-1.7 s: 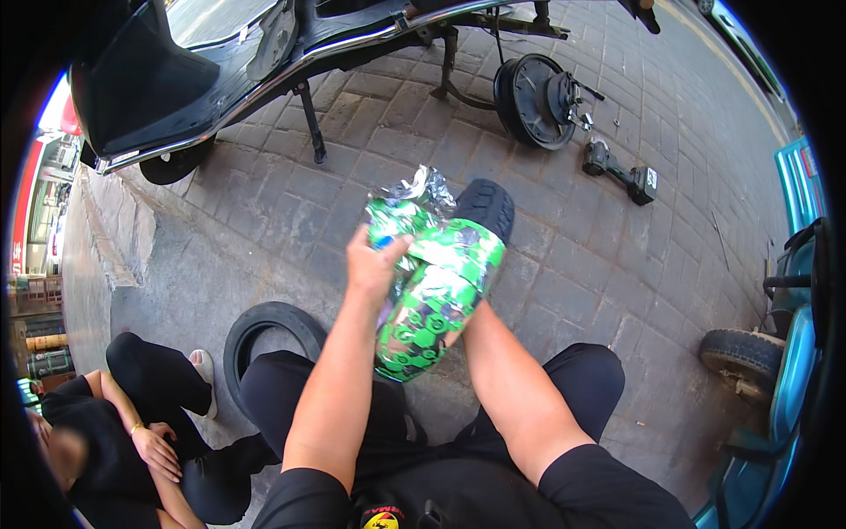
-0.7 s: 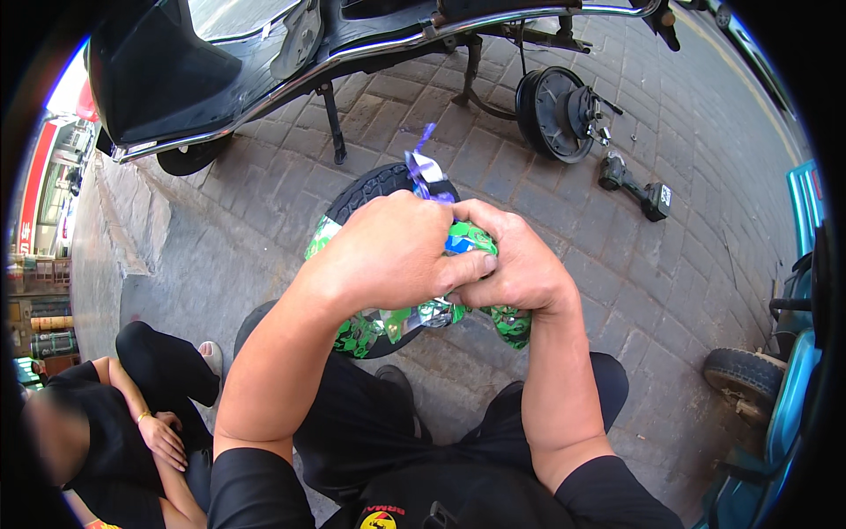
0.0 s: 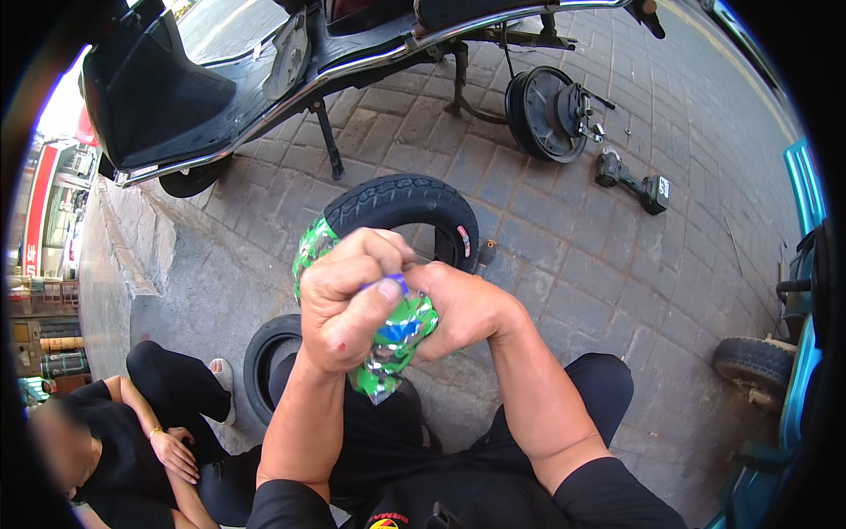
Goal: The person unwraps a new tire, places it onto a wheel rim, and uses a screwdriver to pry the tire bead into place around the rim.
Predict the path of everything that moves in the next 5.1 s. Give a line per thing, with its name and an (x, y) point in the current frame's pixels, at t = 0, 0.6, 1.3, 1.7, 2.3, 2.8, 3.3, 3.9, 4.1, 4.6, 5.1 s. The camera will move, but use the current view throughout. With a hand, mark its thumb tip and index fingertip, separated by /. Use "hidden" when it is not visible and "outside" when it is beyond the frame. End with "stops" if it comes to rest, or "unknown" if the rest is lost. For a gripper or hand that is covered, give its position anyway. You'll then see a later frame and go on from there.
new black treaded tire: (397, 245) (396, 275) (407, 296) (407, 296) (407, 296) (388, 260) (404, 286) (404, 290) (401, 289) (382, 272) (378, 267)
green foil wrapping: (390, 324) (441, 296) (375, 266) (429, 279) (341, 275) (384, 294) (392, 284) (397, 308) (383, 296) (381, 280) (359, 261)
left hand: (393, 291)/(381, 303) (353, 252)/(350, 245) (381, 217)/(385, 197) (262, 262)/(238, 236) (308, 231)/(314, 223) (346, 274)/(353, 262) (355, 266)/(360, 262) (356, 292)/(347, 284) (348, 274)/(338, 266) (319, 268)/(317, 254) (334, 272)/(361, 259)
right hand: (415, 361)/(375, 293) (471, 292)/(459, 263) (448, 272)/(459, 187) (461, 258)/(486, 217) (431, 272)/(452, 204) (408, 282)/(420, 235) (392, 283)/(390, 262) (404, 285)/(415, 250) (407, 277)/(414, 241) (404, 277)/(420, 235) (389, 285)/(389, 257)

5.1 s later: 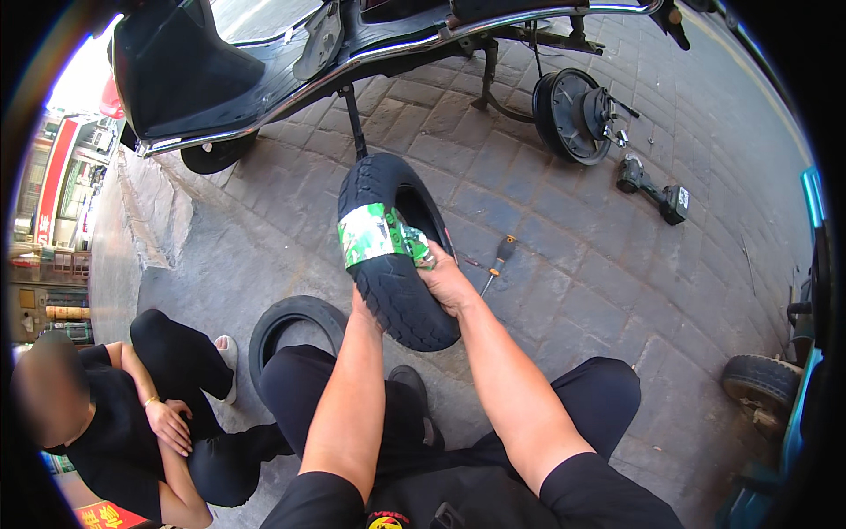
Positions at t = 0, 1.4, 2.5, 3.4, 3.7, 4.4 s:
new black treaded tire: (397, 251) (468, 237) (396, 251) (402, 249) (401, 251) (396, 253)
green foil wrapping: (381, 237) (236, 191) (185, 338) stops
small black plastic spacer: hidden hidden hidden (312, 235) (310, 217) (310, 217)
left hand: (352, 253)/(379, 242) (224, 240)/(206, 261) (392, 232)/(360, 200) (409, 253)/(368, 208) (404, 246)/(368, 212) (397, 259)/(359, 221)
right hand: (406, 271)/(409, 242) (497, 272)/(504, 232) (374, 271)/(381, 248) (374, 221)/(355, 216) (393, 211)/(420, 198) (383, 236)/(409, 215)

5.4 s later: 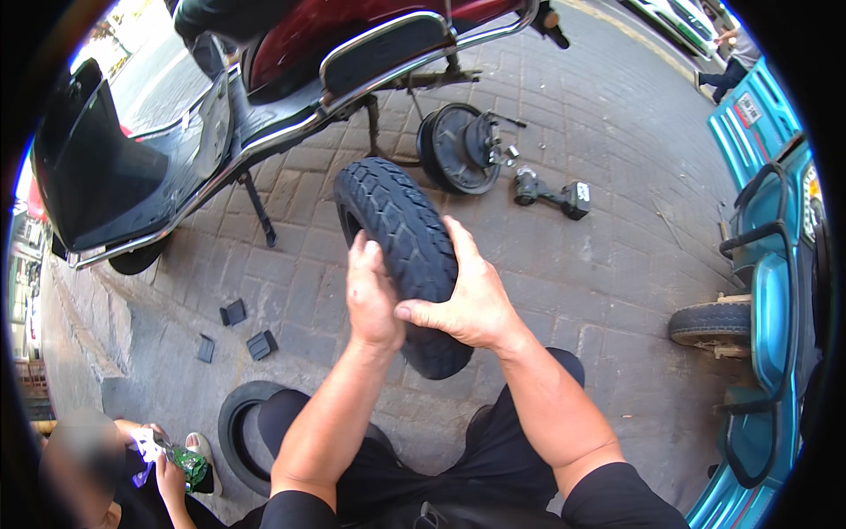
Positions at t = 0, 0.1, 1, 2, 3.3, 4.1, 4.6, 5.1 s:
new black treaded tire: (403, 264) (441, 246) (534, 250) (510, 219) (512, 243) (544, 249) (565, 244) (559, 237)
wheel rim with hub motor: (460, 149) (460, 149) (460, 149) (460, 149) (459, 152) (431, 180) (437, 179) (453, 182)
left hand: (364, 242)/(388, 215) (418, 236)/(425, 202) (496, 257)/(508, 211) (497, 251)/(465, 210) (443, 151)/(424, 154) (413, 172)/(391, 156) (434, 179)/(404, 160) (461, 186)/(429, 161)
right hand: (402, 305)/(448, 222) (455, 288)/(493, 199) (539, 282)/(539, 218) (554, 230)/(554, 238) (550, 265)/(567, 264) (620, 263)/(613, 269) (640, 258)/(625, 270) (634, 243)/(621, 262)

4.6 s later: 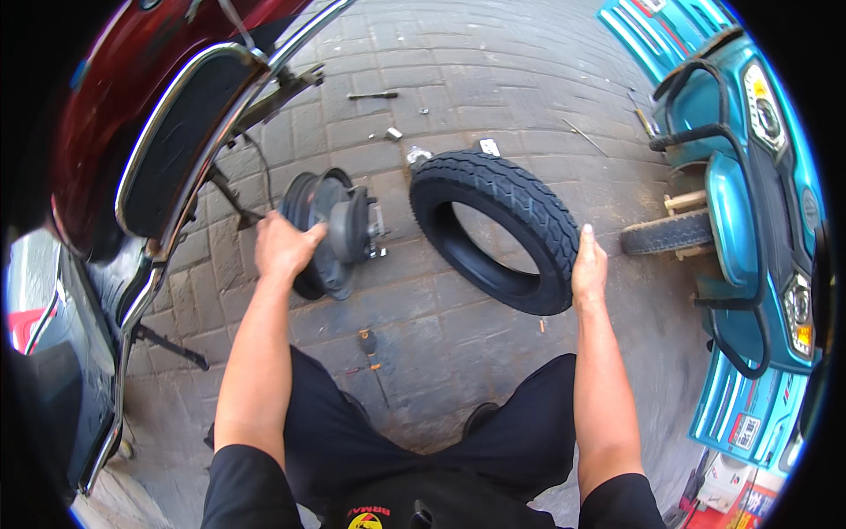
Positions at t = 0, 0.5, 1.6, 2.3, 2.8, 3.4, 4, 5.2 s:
new black treaded tire: (496, 233) (488, 233) (483, 228) (484, 228) (482, 222) (466, 215) (459, 194) (374, 241)
wheel rim with hub motor: (325, 234) (345, 228) (345, 230) (344, 231) (341, 234) (340, 223) (342, 223) (306, 233)
left hand: (321, 230)/(277, 220) (355, 226)/(305, 209) (337, 208)/(337, 195) (362, 188)/(339, 171) (354, 228)/(340, 182) (347, 212)/(319, 178) (337, 229)/(288, 221) (305, 275)/(254, 242)
right hand: (588, 226)/(570, 235) (579, 218)/(566, 233) (574, 214)/(567, 231) (582, 227)/(570, 232) (574, 207)/(567, 224) (500, 263)/(526, 216) (478, 253)/(506, 211) (362, 281)/(398, 272)

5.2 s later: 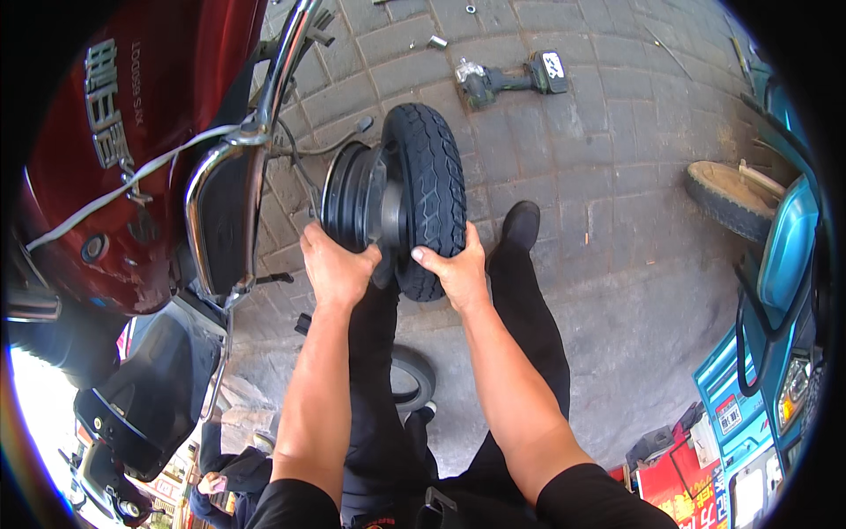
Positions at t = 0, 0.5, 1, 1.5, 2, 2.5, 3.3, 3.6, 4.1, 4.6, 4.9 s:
new black treaded tire: (424, 200) (440, 199) (441, 204) (444, 205) (441, 204) (431, 204) (415, 197) (400, 189) (377, 169) (375, 154) (377, 152)
wheel rim with hub motor: (361, 212) (379, 197) (387, 204) (387, 209) (388, 208) (391, 206) (371, 201) (365, 188) (370, 177) (378, 165) (387, 155)
left hand: (367, 247)/(316, 225) (373, 229)/(334, 207) (395, 249)/(350, 225) (395, 239)/(349, 229) (377, 204)/(353, 220) (386, 203)/(362, 219) (362, 191)/(342, 207) (356, 179)/(334, 195) (315, 142)/(306, 163) (281, 138)/(292, 136) (354, 218)/(304, 177)
right hand: (415, 251)/(448, 219) (442, 248)/(467, 223) (437, 266)/(464, 238) (457, 241)/(471, 221) (443, 243)/(462, 227) (423, 248)/(452, 233) (387, 253)/(426, 223) (366, 239)/(414, 213) (313, 217)/(386, 182) (300, 176)/(375, 156) (305, 155)/(379, 139)

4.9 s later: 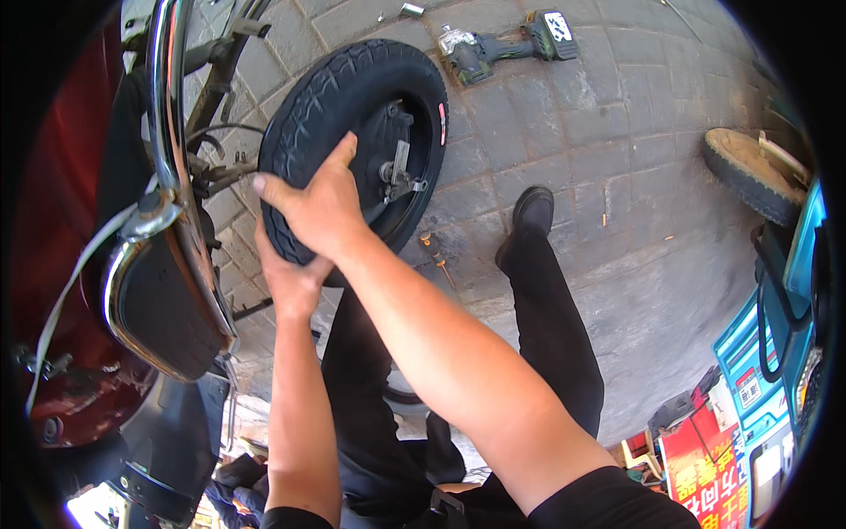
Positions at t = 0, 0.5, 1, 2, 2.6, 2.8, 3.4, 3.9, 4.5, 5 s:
new black treaded tire: (354, 159) (338, 154) (333, 161) (339, 153) stops
wheel rim with hub motor: (368, 161) (346, 152) (342, 156) (349, 149) stops
orange and gray screwdriver: (438, 259) (438, 259) (435, 250) (397, 198) (378, 205) (378, 203) (367, 199) (364, 193) (376, 211) (377, 204)
left hand: (338, 248)/(271, 205) (280, 213)/(257, 180) (279, 228)/(256, 188) (283, 214)/(264, 182) (284, 212)/(259, 193) (276, 217)/(254, 193) (272, 219)/(256, 195) (269, 211)/(258, 188) (275, 193)/(239, 183) (293, 233)/(265, 209)
right hand: (261, 184)/(354, 140) (429, 258)/(426, 243) (436, 250)/(425, 240) (440, 224)/(443, 209) (421, 216)/(427, 205) (413, 214)/(415, 201) (409, 209)/(403, 194) (405, 196)/(403, 183) (412, 219)/(415, 206) (415, 209)/(416, 196)

